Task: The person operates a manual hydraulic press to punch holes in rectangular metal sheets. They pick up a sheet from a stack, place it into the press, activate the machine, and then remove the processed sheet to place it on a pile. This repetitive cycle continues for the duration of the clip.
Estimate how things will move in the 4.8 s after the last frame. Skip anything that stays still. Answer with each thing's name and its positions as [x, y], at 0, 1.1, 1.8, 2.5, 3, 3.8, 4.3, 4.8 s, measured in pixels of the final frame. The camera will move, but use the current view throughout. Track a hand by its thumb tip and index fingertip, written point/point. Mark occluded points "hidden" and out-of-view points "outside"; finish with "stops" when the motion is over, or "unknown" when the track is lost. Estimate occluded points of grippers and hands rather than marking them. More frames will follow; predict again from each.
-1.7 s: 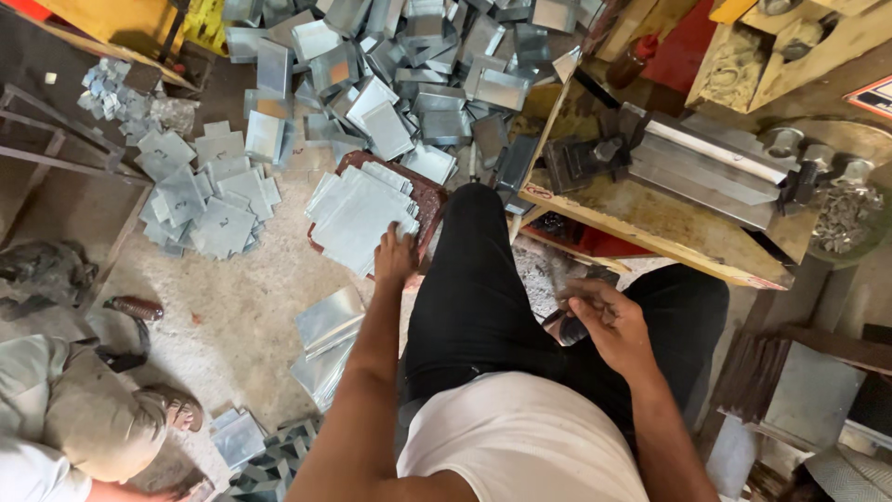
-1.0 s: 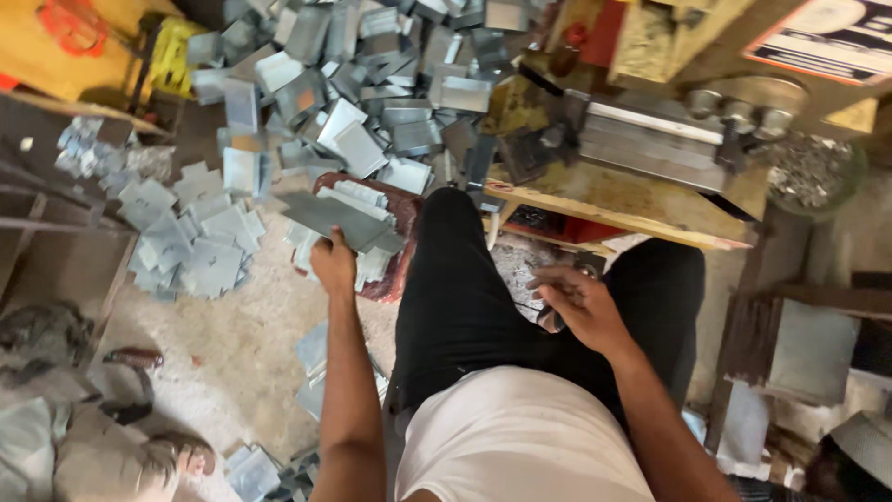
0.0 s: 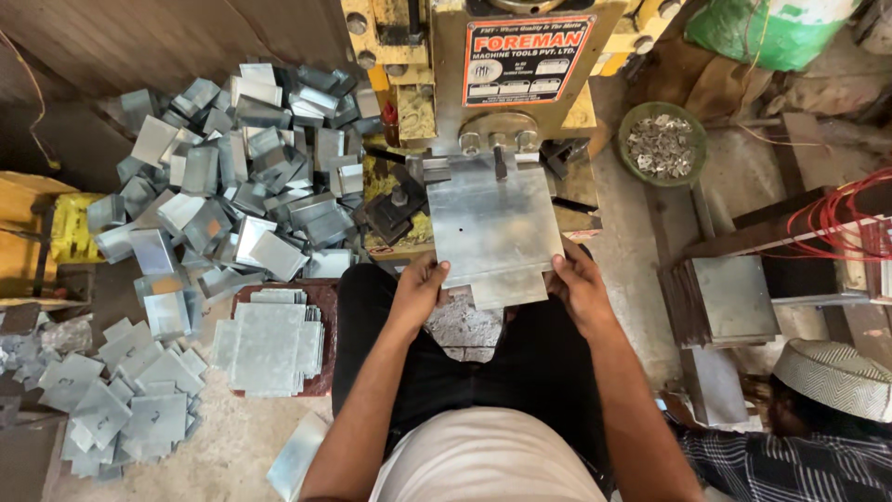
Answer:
notched galvanized metal sheet: [495, 227] [494, 216] [497, 203] [484, 220] [492, 217] [495, 212] stops
left hand: [448, 262]/[454, 262] [434, 249]/[454, 251] [417, 249]/[448, 226] [435, 245]/[443, 238] [448, 261]/[453, 249] [421, 241]/[450, 245] [412, 229]/[462, 255] [445, 244]/[447, 237]
right hand: [555, 258]/[547, 238] [573, 238]/[557, 222] [564, 205]/[556, 202] [566, 250]/[575, 230] [560, 251]/[561, 223] [583, 241]/[560, 226] [549, 195]/[542, 204] [506, 259]/[501, 252]

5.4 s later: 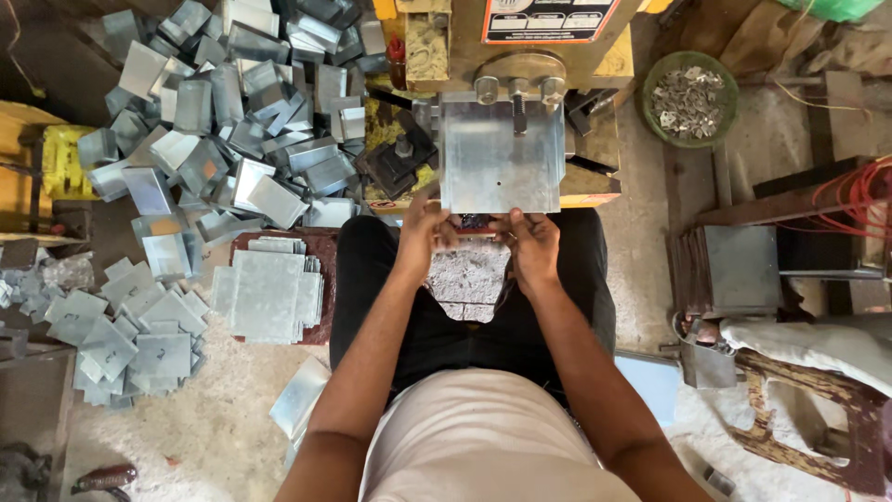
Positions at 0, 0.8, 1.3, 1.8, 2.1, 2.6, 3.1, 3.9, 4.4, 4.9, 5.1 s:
notched galvanized metal sheet: [502, 158] [507, 145] [526, 242] [504, 156] [510, 150] [509, 151] [504, 175] [373, 243] [267, 148] stops
left hand: [444, 211]/[441, 186] [516, 175]/[521, 199] [476, 236]/[485, 235] [474, 203]/[443, 162] [467, 189]/[447, 152] [467, 187]/[439, 164] [455, 222]/[445, 203] [326, 267]/[346, 270] [318, 269]/[305, 251] [291, 292]/[280, 289] [259, 322]/[250, 340]
right hand: [515, 211]/[508, 216] [564, 219]/[527, 224] [615, 210]/[555, 198] [526, 205]/[565, 160] [536, 187]/[568, 147] [534, 188]/[562, 159] [565, 194]/[571, 165] [407, 263]/[416, 223] [423, 271]/[410, 258] [458, 266]/[450, 258] [461, 268]/[451, 261]

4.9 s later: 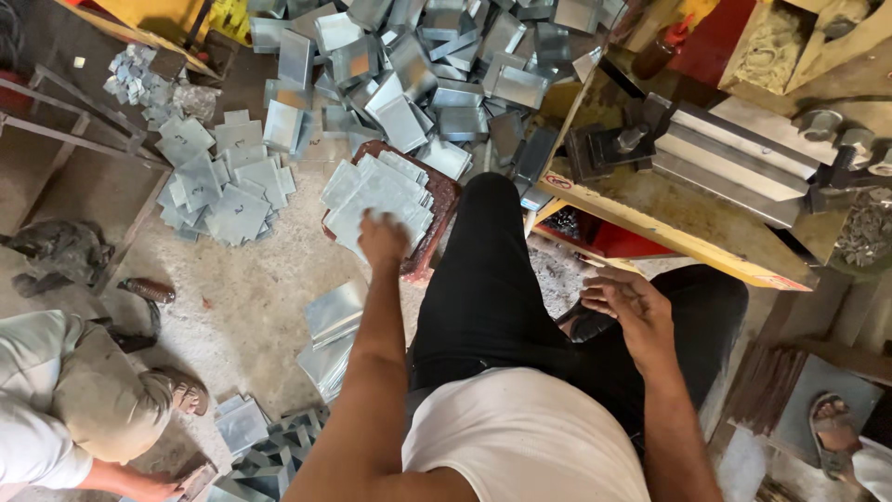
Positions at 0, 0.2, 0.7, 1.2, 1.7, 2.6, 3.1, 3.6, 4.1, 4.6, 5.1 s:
notched galvanized metal sheet: [374, 209] [377, 207] [369, 206] [412, 132] [707, 253] [732, 221] [730, 218] [748, 226] [802, 243] [720, 230] [729, 222]
left hand: [400, 224]/[390, 215] [361, 236]/[343, 247] [360, 219]/[365, 223] [378, 209]/[378, 212] [639, 241]/[639, 245] [649, 226]/[649, 224] [651, 218]/[661, 216] [633, 196]/[663, 213] [668, 234]/[696, 230] [664, 232]/[662, 219] [652, 243]/[656, 226]
right hand: [609, 287]/[599, 274] [611, 290]/[600, 277] [642, 299]/[631, 283] [704, 317]/[689, 298] [756, 316]/[758, 286] [794, 283]/[810, 261] [795, 283]/[800, 259] [854, 291]/[816, 273] [821, 301]/[842, 272] [786, 307]/[810, 284] [779, 296]/[799, 267]

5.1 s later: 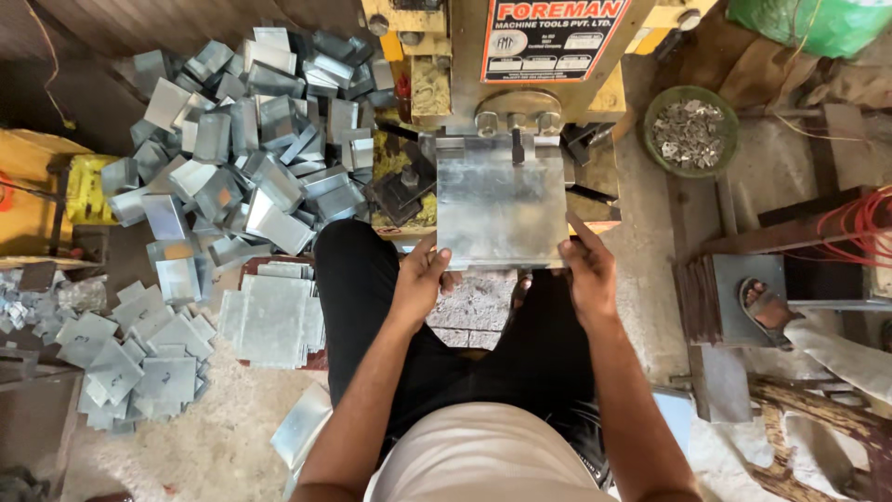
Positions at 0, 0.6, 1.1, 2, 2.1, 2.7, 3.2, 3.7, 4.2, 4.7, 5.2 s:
notched galvanized metal sheet: [500, 204] [500, 196] [509, 190] [500, 189] [502, 186] [506, 187] [506, 173] [524, 206] [505, 171] [502, 171] [516, 170]
left hand: [448, 250]/[451, 233] [444, 231]/[455, 224] [413, 216]/[457, 221] [454, 229]/[453, 215] [457, 227]/[457, 215] [491, 282]/[501, 280] [508, 206]/[510, 229] [424, 212]/[475, 206] [458, 212]/[443, 179] [460, 214]/[426, 187] [464, 213]/[446, 178]
right hand: [560, 244]/[568, 213] [565, 227]/[565, 205] [605, 206]/[580, 191] [508, 242]/[495, 244] [512, 242]/[503, 239] [516, 234]/[516, 230] [573, 231]/[537, 235] [563, 219]/[596, 190] [527, 212]/[559, 185] [528, 209]/[560, 183] [542, 200]/[574, 163]

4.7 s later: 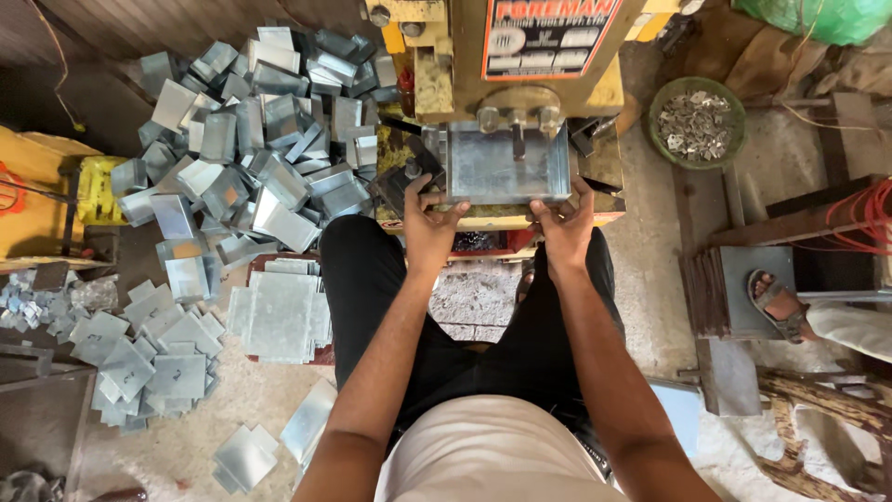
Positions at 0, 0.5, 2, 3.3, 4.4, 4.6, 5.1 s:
notched galvanized metal sheet: [507, 165] [521, 163] [255, 167] stops
notched galvanized metal sheet: [280, 314] [280, 314] [268, 310] [258, 312] [503, 210] [503, 203] [505, 193]
left hand: [465, 207]/[431, 181] [469, 206]/[451, 172] [331, 302]/[323, 285] [238, 325]/[239, 327] [457, 244]/[446, 228] [448, 240]/[449, 236] [445, 231]/[452, 219]
right hand: [534, 202]/[566, 176] [547, 193]/[580, 155] [420, 292]/[409, 282] [434, 268]/[426, 264] [557, 245]/[552, 228] [557, 234]/[549, 214] [566, 225]/[573, 194]

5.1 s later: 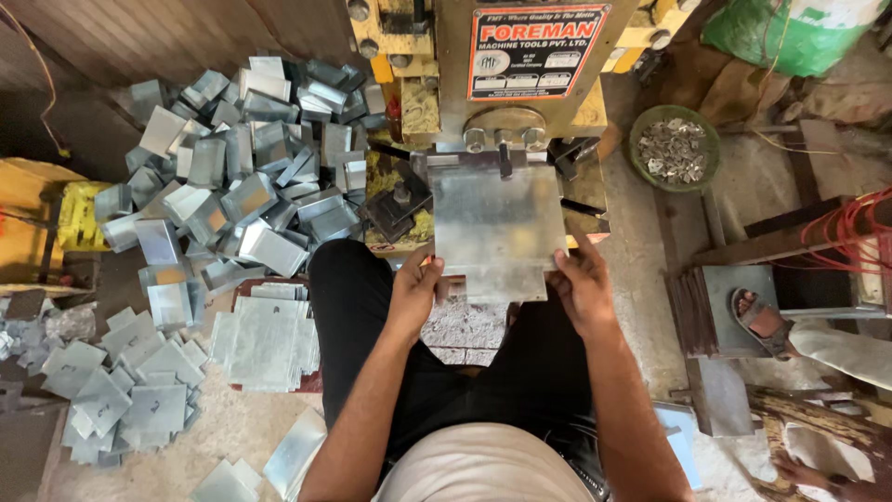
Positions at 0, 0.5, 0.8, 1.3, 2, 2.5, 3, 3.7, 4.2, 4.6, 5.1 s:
notched galvanized metal sheet: [498, 223] [494, 216] [511, 196] [508, 218] [489, 211] [493, 212] [508, 199] [492, 206] [490, 202] [501, 185] [520, 258]
left hand: [440, 260]/[446, 248] [425, 244]/[443, 242] [408, 236]/[443, 231] [441, 269]/[481, 251] [434, 258]/[439, 251] [423, 243]/[445, 251] [405, 245]/[439, 239] [444, 246]/[450, 238] [441, 247]/[452, 245] [484, 263]/[479, 259] [489, 281]/[491, 306]
right hand: [557, 253]/[563, 223] [568, 238]/[557, 217] [595, 224]/[566, 211] [520, 297]/[507, 281] [547, 263]/[557, 231] [580, 237]/[558, 225] [599, 210]/[565, 204] [503, 257]/[493, 252] [502, 250]/[493, 250] [514, 258]/[515, 246] [575, 247]/[549, 247]

